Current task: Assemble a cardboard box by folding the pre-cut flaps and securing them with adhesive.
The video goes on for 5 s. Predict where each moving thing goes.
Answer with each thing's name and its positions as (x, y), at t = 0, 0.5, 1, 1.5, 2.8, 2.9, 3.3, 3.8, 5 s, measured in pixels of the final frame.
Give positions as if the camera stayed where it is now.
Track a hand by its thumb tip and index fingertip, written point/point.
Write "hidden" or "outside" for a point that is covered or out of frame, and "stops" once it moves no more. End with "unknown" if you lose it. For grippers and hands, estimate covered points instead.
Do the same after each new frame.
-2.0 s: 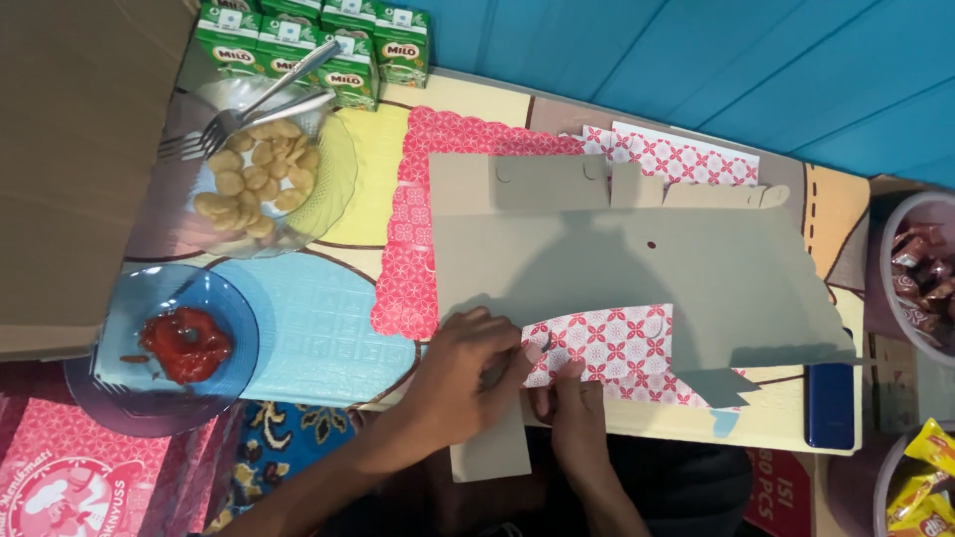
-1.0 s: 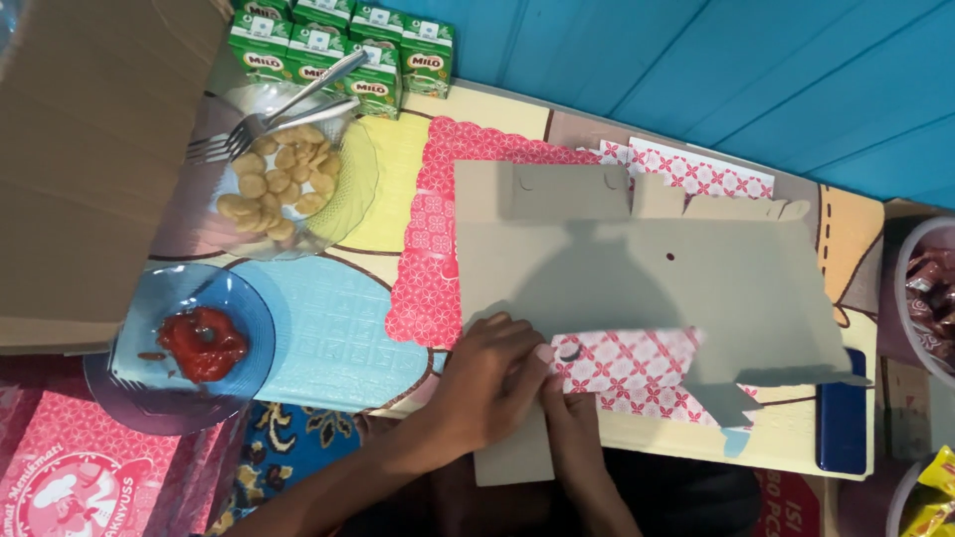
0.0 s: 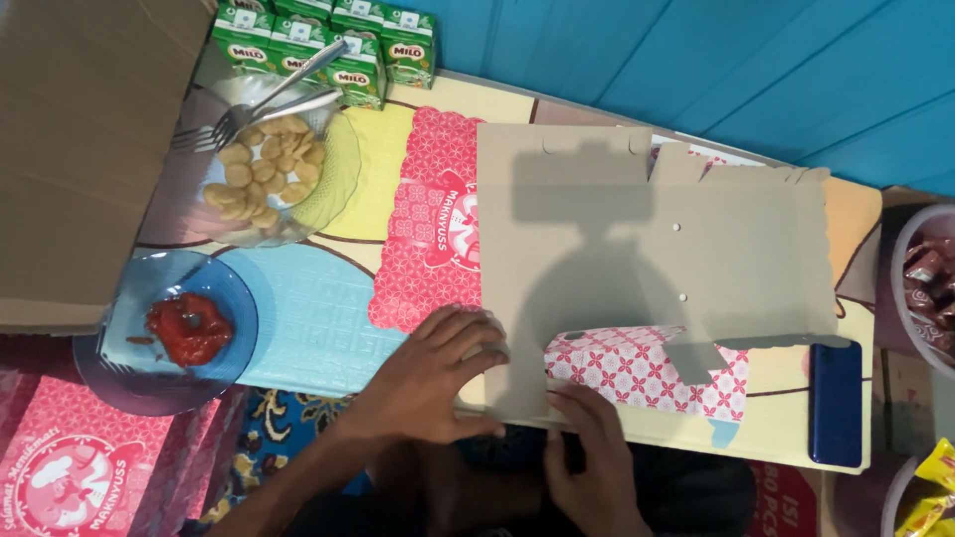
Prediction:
flat cardboard box blank with pink patterned flaps: (651, 261) (646, 265) (638, 263) (631, 258) (626, 256) (626, 255) (628, 256) (635, 259) (640, 260)
left hand: (508, 429)/(505, 362) (504, 424)/(506, 345) (507, 430)/(506, 338) (486, 329)/(483, 282) stops
right hand: (556, 430)/(554, 398) (529, 432)/(514, 386) (535, 411)/(513, 367) (538, 410)/(505, 364) (521, 400)/(480, 355) (524, 403)/(485, 357) (531, 407)/(495, 357) (539, 401)/(502, 359) (531, 410)/(498, 358)

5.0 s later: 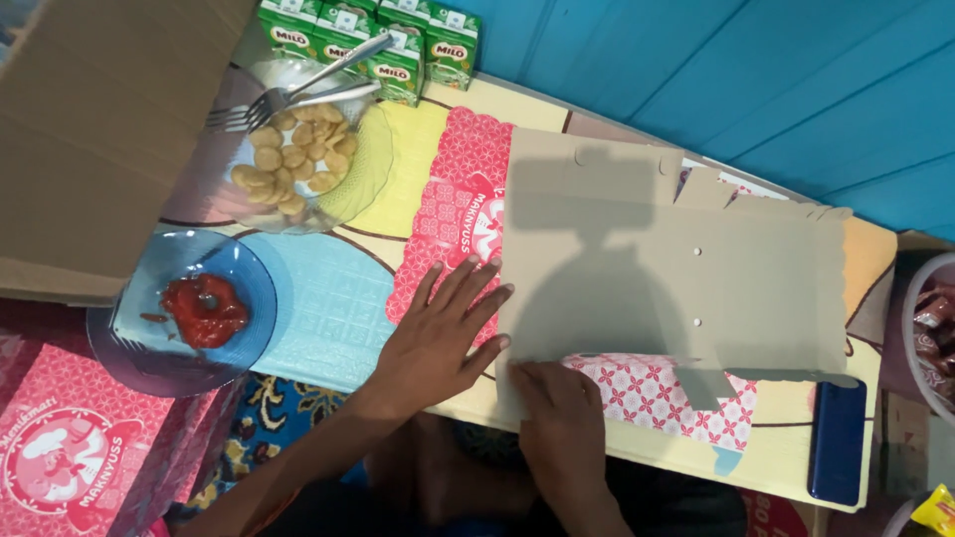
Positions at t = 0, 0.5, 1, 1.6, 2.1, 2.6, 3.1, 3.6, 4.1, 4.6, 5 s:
left hand: (507, 338)/(511, 291) (506, 339)/(510, 290) (507, 337)/(509, 289) (514, 345)/(523, 291) (514, 345)/(521, 290) (519, 353)/(521, 286) (555, 358)/(570, 252) (565, 365)/(565, 252) (563, 362)/(564, 254) (555, 362)/(561, 253) (551, 363)/(561, 255)
right hand: (541, 423)/(512, 369) (532, 422)/(499, 368) (548, 427)/(518, 373) (573, 423)/(549, 372) (576, 423)/(548, 369) (563, 426)/(540, 383) (509, 474)/(529, 443) (461, 472)/(508, 426) (461, 455)/(518, 408) (462, 437)/(525, 391) (456, 450)/(521, 408)

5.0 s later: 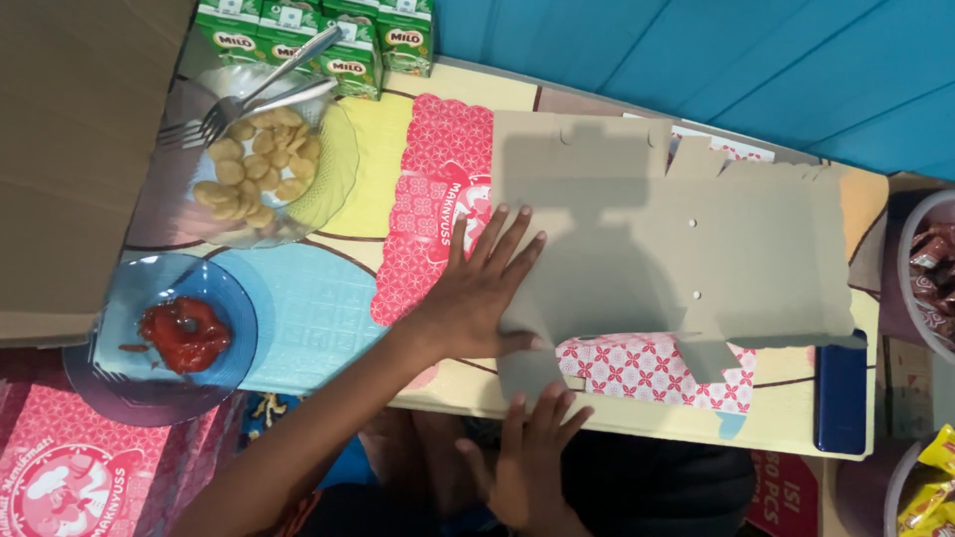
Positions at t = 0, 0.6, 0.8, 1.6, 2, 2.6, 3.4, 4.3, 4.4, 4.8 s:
left hand: (544, 348)/(543, 238) (515, 345)/(540, 240) (501, 339)/(538, 239) (498, 340)/(536, 241) (497, 343)/(537, 243) (493, 342)/(538, 244) (486, 329)/(541, 245) (487, 329)/(541, 247) (493, 338)/(542, 248) (492, 328)/(543, 248)
right hand: (460, 443)/(519, 396) (459, 453)/(515, 402) (458, 406)/(516, 346) (461, 409)/(516, 350) (455, 443)/(514, 394) (455, 443)/(510, 395) (451, 393)/(506, 337) (455, 385)/(507, 330) (454, 416)/(508, 368) (451, 386)/(510, 334)

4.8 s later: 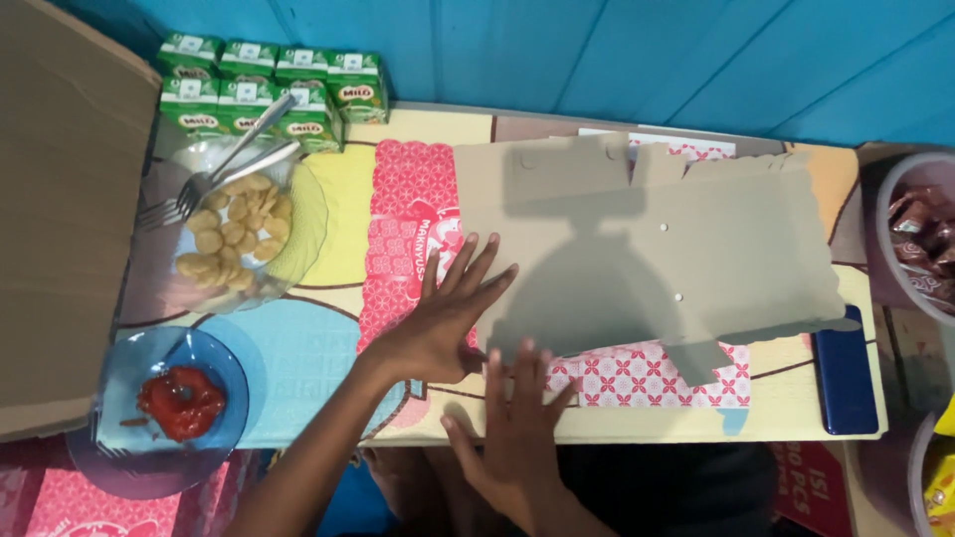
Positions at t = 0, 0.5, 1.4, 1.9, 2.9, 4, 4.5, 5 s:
flat cardboard box blank with pink patterned flaps: (640, 264) (644, 262) (653, 269) (641, 261) (629, 241) (620, 238) stops
left hand: (479, 353)/(516, 268) (502, 368)/(515, 269) (498, 373)/(516, 271) (485, 379)/(501, 294) (500, 364)/(503, 351) (507, 351)/(493, 335) stops
right hand: (446, 416)/(495, 358) (475, 473)/(525, 439) (678, 366)/(751, 325) (656, 313)/(657, 299) (565, 421)/(579, 386) (506, 412)/(528, 364) (507, 412)/(524, 362) (504, 414)/(517, 364)

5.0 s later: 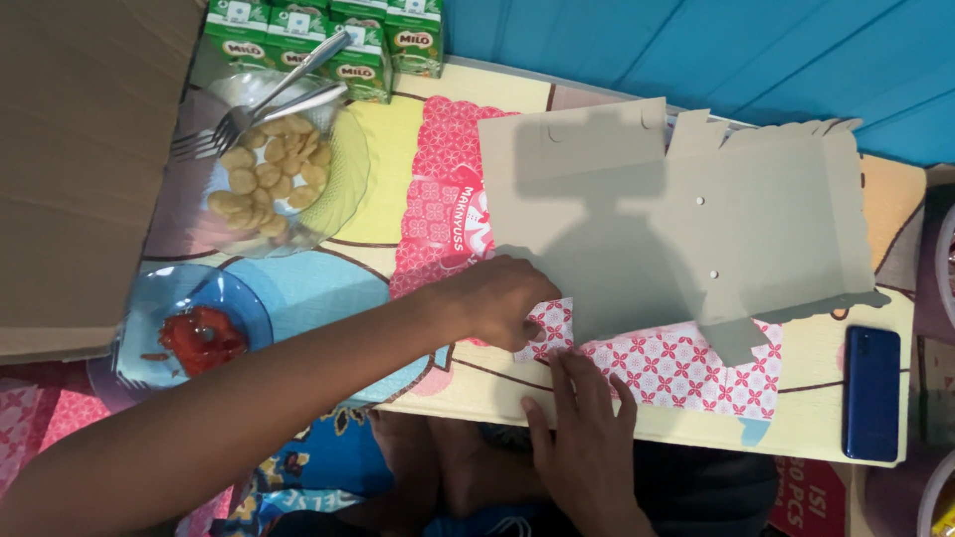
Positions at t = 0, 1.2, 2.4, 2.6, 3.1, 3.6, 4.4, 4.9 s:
right hand: (530, 402)/(550, 354) (494, 414)/(512, 362) (526, 407)/(536, 360) (529, 406)/(539, 359) (545, 405)/(554, 355) (544, 405)/(554, 356) (526, 403)/(540, 358) (514, 409)/(528, 360)

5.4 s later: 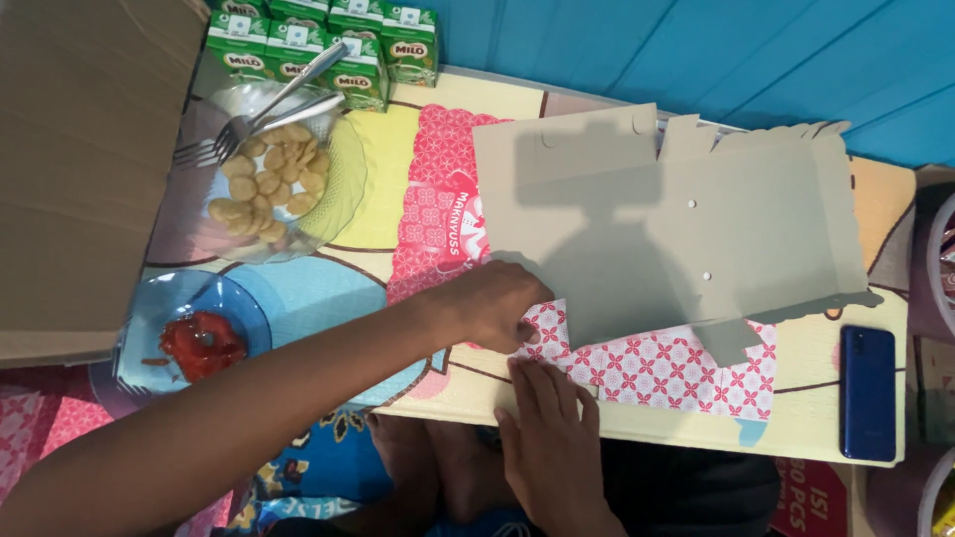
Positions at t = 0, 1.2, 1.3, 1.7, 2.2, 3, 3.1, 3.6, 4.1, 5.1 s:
flat cardboard box blank with pink patterned flaps: (667, 242) (669, 242) (670, 242) (669, 243) (673, 248) (674, 263) (674, 273) (674, 319) (667, 379) (590, 373)
left hand: (530, 334)/(516, 322) (532, 336)/(515, 323) (531, 335)/(516, 323) (530, 334)/(524, 322) (531, 331)/(536, 309) (539, 438)/(568, 416) (547, 453)/(573, 438) (576, 519)/(603, 487) outside (568, 480)/(589, 468)
right hand: (501, 412)/(513, 363) (529, 406)/(552, 356) (532, 405)/(553, 356) (527, 406)/(551, 354) (509, 432)/(550, 372) (562, 439)/(652, 393) (558, 445)/(647, 404) (612, 503)/(654, 452) outside/(700, 488) (757, 454)/(751, 397)

